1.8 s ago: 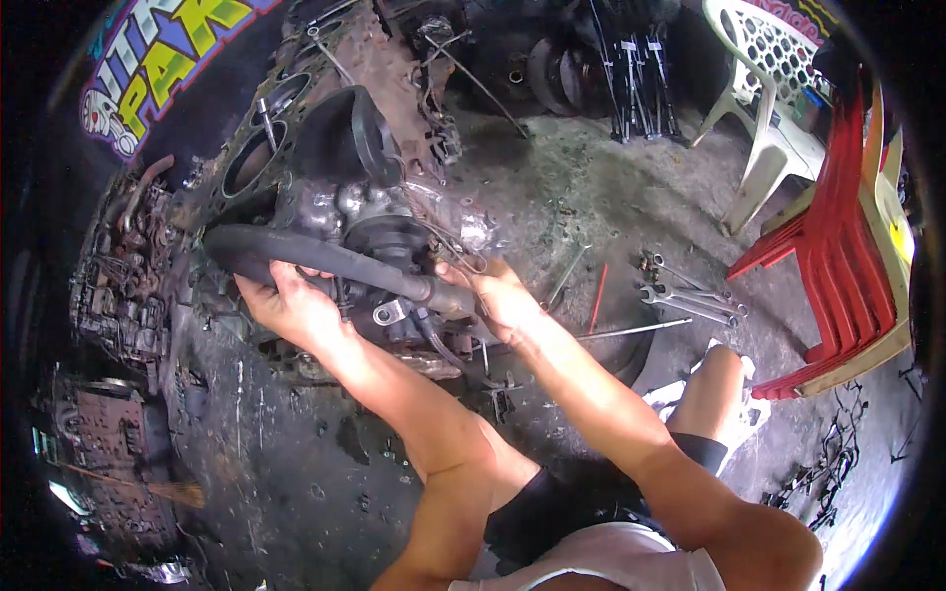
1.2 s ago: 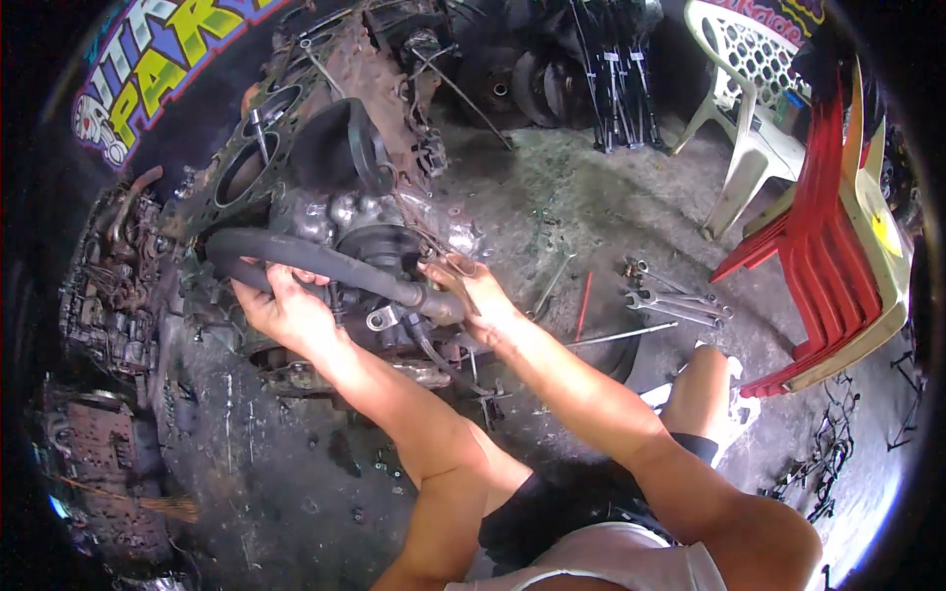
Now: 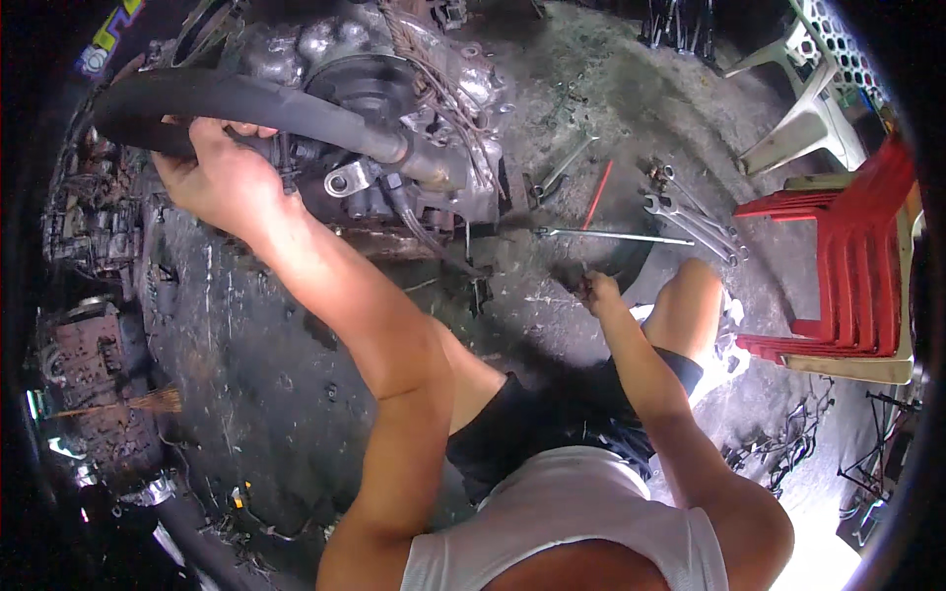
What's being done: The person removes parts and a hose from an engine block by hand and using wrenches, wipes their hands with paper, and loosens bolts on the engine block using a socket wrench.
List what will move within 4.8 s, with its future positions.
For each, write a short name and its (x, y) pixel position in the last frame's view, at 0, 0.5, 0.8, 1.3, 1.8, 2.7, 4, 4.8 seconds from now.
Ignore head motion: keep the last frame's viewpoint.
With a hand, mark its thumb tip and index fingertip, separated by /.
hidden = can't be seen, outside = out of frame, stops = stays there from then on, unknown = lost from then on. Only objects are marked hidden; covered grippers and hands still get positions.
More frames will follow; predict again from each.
thick black rubber hose: (251, 103) (251, 149) (269, 148) (262, 155) (258, 152) (268, 137) (308, 286) hidden
small metal wrench: (585, 278) (549, 273) hidden hidden hidden hidden hidden hidden
left hand: (209, 101)/(182, 96) (196, 136)/(178, 133) (217, 134)/(197, 132) (207, 146)/(188, 138) (192, 137)/(181, 137) (218, 135)/(206, 135) (223, 183)/(213, 167) (345, 195)/(314, 191)
right hand: (585, 265)/(583, 266) (549, 264)/(547, 266) (566, 261)/(566, 258) (571, 252)/(571, 240) (601, 219)/(603, 213) (397, 239)/(403, 239) (631, 222)/(643, 206) outside

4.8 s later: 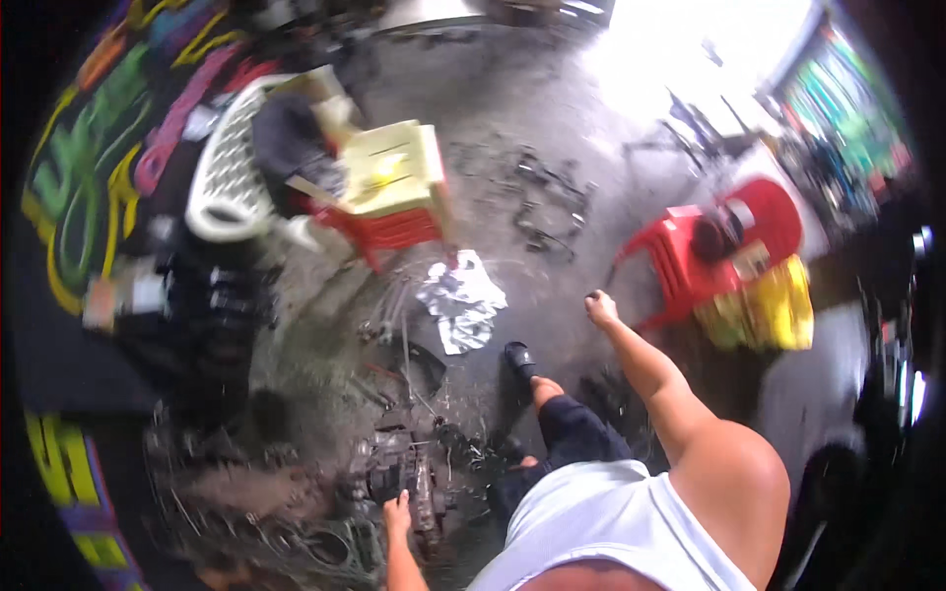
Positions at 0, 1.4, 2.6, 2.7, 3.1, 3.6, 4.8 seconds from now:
crumpled white paper: (463, 301) (463, 301) (463, 301) (463, 301) (456, 294) (452, 284) (547, 339)
left hand: (404, 488)/(403, 501) (521, 368)/(516, 369) (483, 352)/(471, 348) (466, 389)/(456, 388) (429, 407)/(426, 408) (419, 348)/(416, 337) (516, 413)/(515, 406)
right hand: (582, 302)/(585, 298) (773, 426)/(773, 428) (658, 370)/(663, 375) (622, 359)/(628, 364) (479, 304)/(490, 294) (488, 308)/(488, 304) (568, 317)/(561, 318)

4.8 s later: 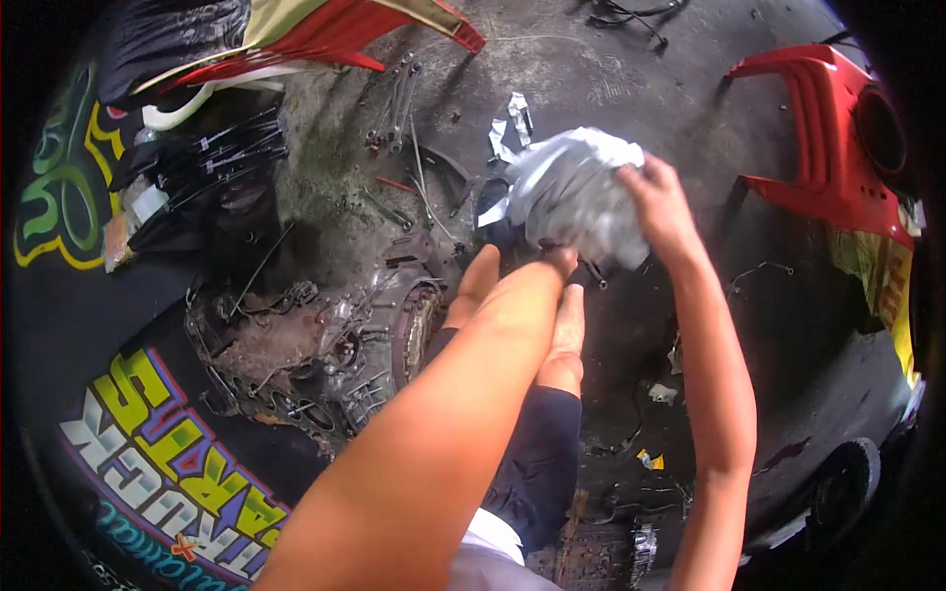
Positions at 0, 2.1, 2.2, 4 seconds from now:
crumpled white paper: (576, 195) (265, 173) (236, 110) (529, 50)
left hand: (545, 264)/(547, 253) (647, 267)/(643, 262) (643, 233)/(643, 229) (653, 246)/(659, 247)
right hand: (613, 175)/(602, 168) (442, 61)/(453, 64) outside/(465, 6) (470, 51)/(469, 52)

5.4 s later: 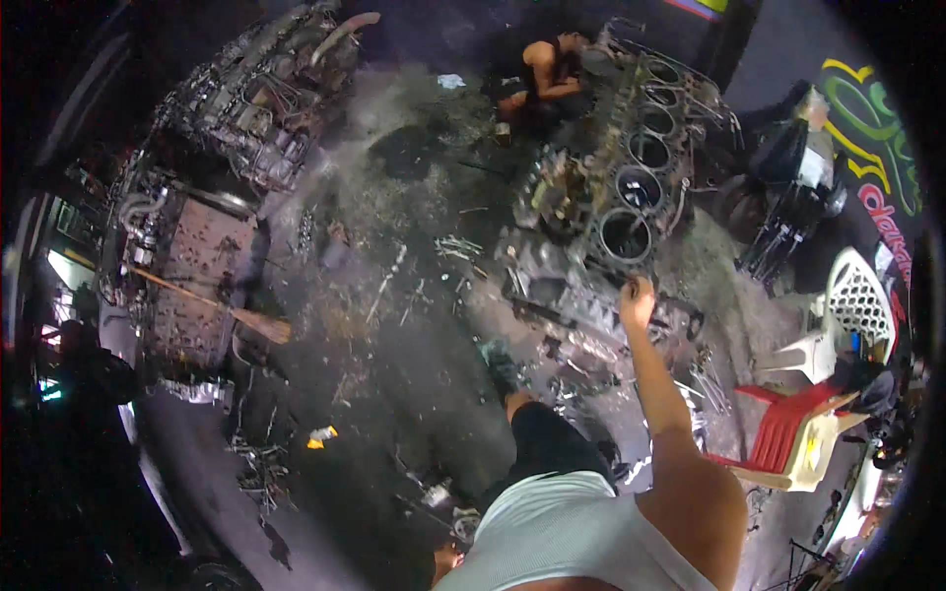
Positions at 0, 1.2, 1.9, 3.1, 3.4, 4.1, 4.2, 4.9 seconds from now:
long chrome socket wrench: (678, 383) (678, 383) (678, 383) (678, 383) (678, 383) (678, 383) (678, 383) (661, 403)
black flanged elbow pipe: hidden hidden hidden hidden hidden (712, 324) (696, 323) (648, 322)
left hand: (446, 533)/(453, 531) (403, 200)/(400, 199) (559, 202)/(562, 205) (547, 199)/(552, 199) (558, 206)/(572, 201) (695, 318)/(681, 311) (697, 313)/(676, 303) (652, 293)/(631, 290)
right hand: (624, 282)/(630, 275) (537, 249)/(566, 235) (410, 273)/(423, 285) (465, 385)/(468, 392) (551, 451)/(552, 453) (654, 423)/(654, 424) (660, 401)/(659, 400) (650, 423)/(648, 430)

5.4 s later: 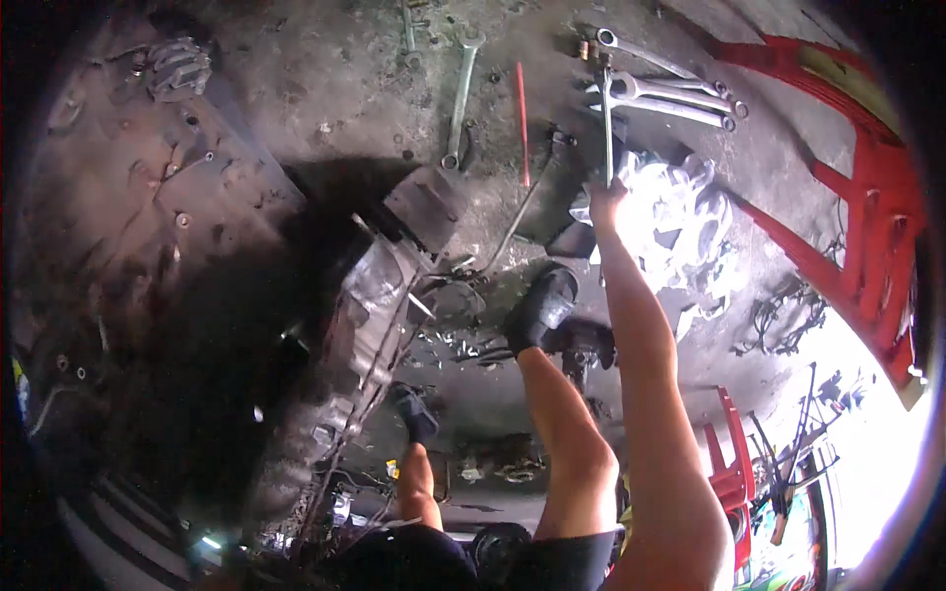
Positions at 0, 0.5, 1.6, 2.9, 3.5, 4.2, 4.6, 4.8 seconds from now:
long chrome socket wrench: (608, 148) (605, 122) outside outside (157, 549) (138, 528) (164, 538) (164, 527)
left hand: (421, 449)/(422, 456) (419, 435)/(421, 443) outside (218, 572)/(232, 577) (145, 475)/(148, 457) (153, 403)/(166, 411) (154, 405)/(169, 406) (141, 386)/(157, 383)
right hand: (593, 170)/(598, 175) (610, 154)/(606, 160) outside (269, 585)/(270, 578) (216, 553)/(216, 550) (182, 555)/(179, 550) (231, 571)/(235, 567) (237, 556)/(240, 553)

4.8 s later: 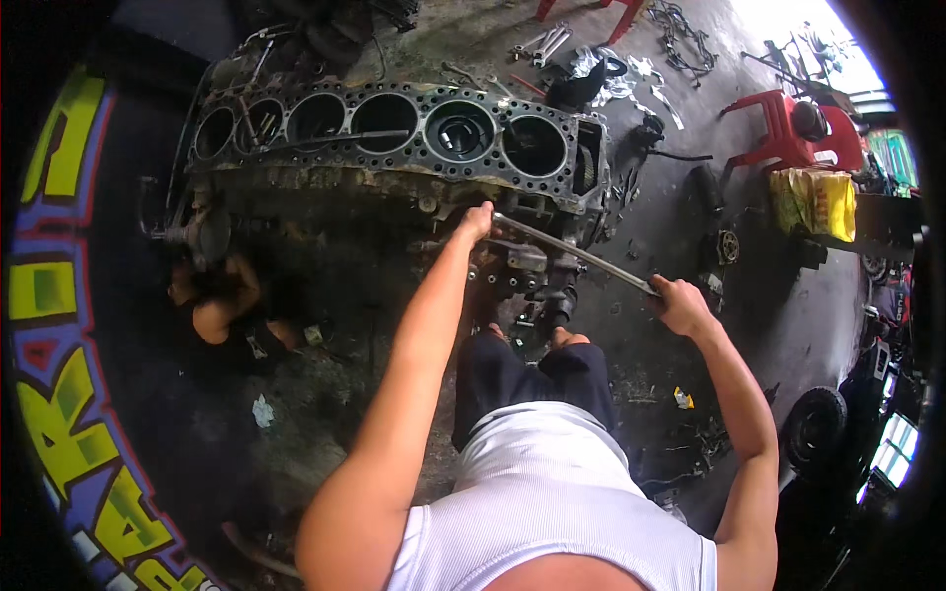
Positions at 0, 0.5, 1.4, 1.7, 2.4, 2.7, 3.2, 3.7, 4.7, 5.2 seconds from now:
long chrome socket wrench: (576, 253) (578, 257) (559, 242) (570, 227) (453, 193) (431, 194) (439, 204) (448, 214) (553, 250) (555, 251)
left hand: (489, 199)/(493, 219) (492, 195)/(498, 213) (484, 234)/(473, 225) (466, 206)/(466, 202) (505, 217)/(507, 215) (507, 214)/(510, 211) (506, 214)/(508, 205) (518, 216)/(517, 206) (480, 225)/(461, 213) (489, 221)/(475, 214)
right hand: (656, 299)/(653, 283) (655, 299)/(657, 298) (631, 259)/(635, 258) (651, 257)/(655, 249) (353, 185)/(377, 161) (313, 201)/(331, 175) (300, 223)/(321, 200) (387, 242)/(410, 223) (611, 281)/(613, 280) (610, 288)/(613, 282)

